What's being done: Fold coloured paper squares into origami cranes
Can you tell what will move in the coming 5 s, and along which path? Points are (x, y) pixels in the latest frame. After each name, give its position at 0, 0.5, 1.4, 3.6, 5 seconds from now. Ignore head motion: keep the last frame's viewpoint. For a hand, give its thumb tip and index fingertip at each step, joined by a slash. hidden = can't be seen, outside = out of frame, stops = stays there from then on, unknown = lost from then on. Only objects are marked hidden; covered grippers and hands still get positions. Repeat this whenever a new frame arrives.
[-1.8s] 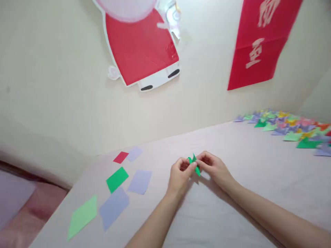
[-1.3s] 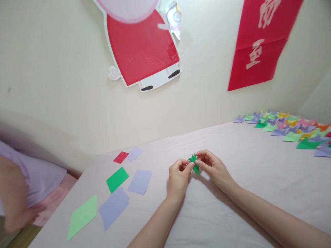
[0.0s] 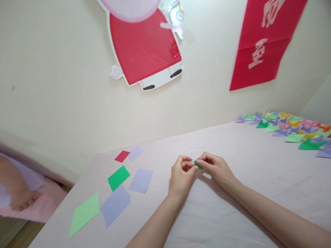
dark green origami crane: (198, 165) (196, 166) (196, 165) (245, 123) (247, 123)
left hand: (199, 167)/(193, 161) (201, 170)/(199, 177) (204, 170)/(204, 173) (198, 171)/(204, 170) (189, 172)/(196, 168)
right hand: (196, 161)/(200, 165) (197, 161)/(200, 167) (197, 160)/(199, 166) (244, 120)/(247, 117) (199, 172)/(194, 167)

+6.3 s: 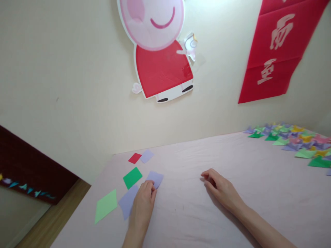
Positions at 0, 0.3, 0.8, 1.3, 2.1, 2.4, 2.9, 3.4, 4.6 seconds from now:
light green paper square: (107, 205) (107, 205) (107, 205) (199, 182) (207, 192) stops
left hand: (154, 191)/(156, 193) (133, 184)/(131, 181) (107, 202)/(103, 201) (188, 182)/(198, 179) (206, 212)/(206, 196) (209, 216)/(207, 195) (212, 216)/(207, 195) (211, 214)/(207, 197) (196, 216)/(195, 190)
right hand: (208, 181)/(203, 178) (206, 181)/(203, 178) (206, 181)/(203, 178) (210, 184)/(202, 178) (206, 182)/(204, 185) (205, 181)/(205, 186) (204, 181)/(204, 186) (204, 182)/(203, 185) (210, 192)/(203, 182)

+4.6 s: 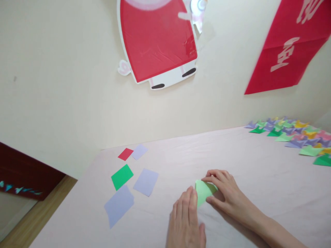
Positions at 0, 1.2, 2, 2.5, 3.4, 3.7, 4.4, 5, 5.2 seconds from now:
left hand: (193, 221)/(194, 193) (217, 234)/(200, 200) (211, 230)/(206, 202) (208, 229)/(203, 202) (213, 228)/(206, 203) (213, 224)/(205, 202) (201, 224)/(195, 208) (191, 224)/(187, 197) (194, 227)/(191, 193)
right hand: (209, 195)/(202, 183) (215, 199)/(212, 204) (210, 189)/(214, 200) (206, 188)/(211, 195) (207, 188)/(206, 188) (204, 194)/(202, 188) (224, 192)/(216, 182) (208, 200)/(198, 188) (211, 196)/(203, 197)

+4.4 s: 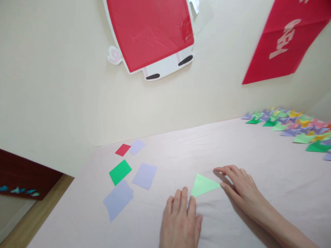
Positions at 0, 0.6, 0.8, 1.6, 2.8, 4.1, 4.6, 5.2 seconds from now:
left hand: (200, 212)/(194, 198) (190, 213)/(186, 188) (194, 215)/(189, 184) (216, 230)/(205, 193) (220, 229)/(202, 193) (205, 224)/(197, 197) (196, 215)/(197, 185) (214, 226)/(203, 187)
right hand: (222, 181)/(214, 172) (207, 189)/(197, 178) (210, 186)/(201, 187) (207, 177)/(208, 181) (202, 175)/(204, 179) (218, 177)/(210, 168) (212, 185)/(202, 187) (210, 171)/(206, 179)

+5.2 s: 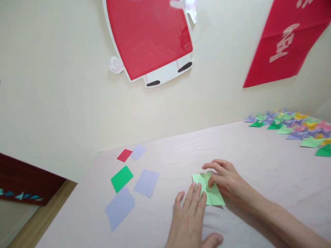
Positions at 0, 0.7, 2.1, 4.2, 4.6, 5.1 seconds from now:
light green paper square: (208, 189) (203, 183) (202, 184) (210, 194) (207, 183) (200, 199)
left hand: (220, 239)/(207, 195) (210, 214)/(207, 189) (224, 224)/(208, 188) (206, 202)/(195, 172) (204, 184)/(194, 168) (194, 182)/(190, 170)
right hand: (213, 178)/(210, 187) (207, 175)/(208, 180) (205, 173)/(206, 177) (209, 177)/(210, 181) (213, 171)/(211, 172) (202, 202)/(195, 190)

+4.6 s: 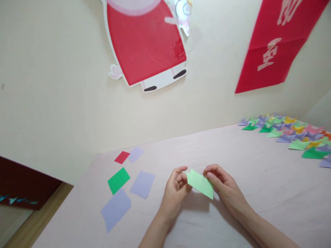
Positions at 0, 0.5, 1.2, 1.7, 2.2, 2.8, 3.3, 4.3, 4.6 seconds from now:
light green paper square: (200, 184) (192, 200) (196, 180) (197, 175) (196, 178) (194, 187) (196, 177) (194, 186) (192, 187)
left hand: (196, 184)/(188, 170) (187, 183)/(185, 172) (189, 183)/(178, 167) (193, 186)/(194, 182) (195, 187)/(196, 186) (191, 184)/(183, 168) (195, 186)/(190, 177) (197, 188)/(190, 176) (197, 188)/(189, 175)
right hand: (205, 173)/(204, 174) (194, 202)/(188, 190) (201, 183)/(196, 174) (202, 182)/(198, 180) (202, 183)/(200, 185) (201, 187)/(196, 177) (202, 182)/(199, 179) (203, 180)/(200, 181) (202, 180)/(200, 183)

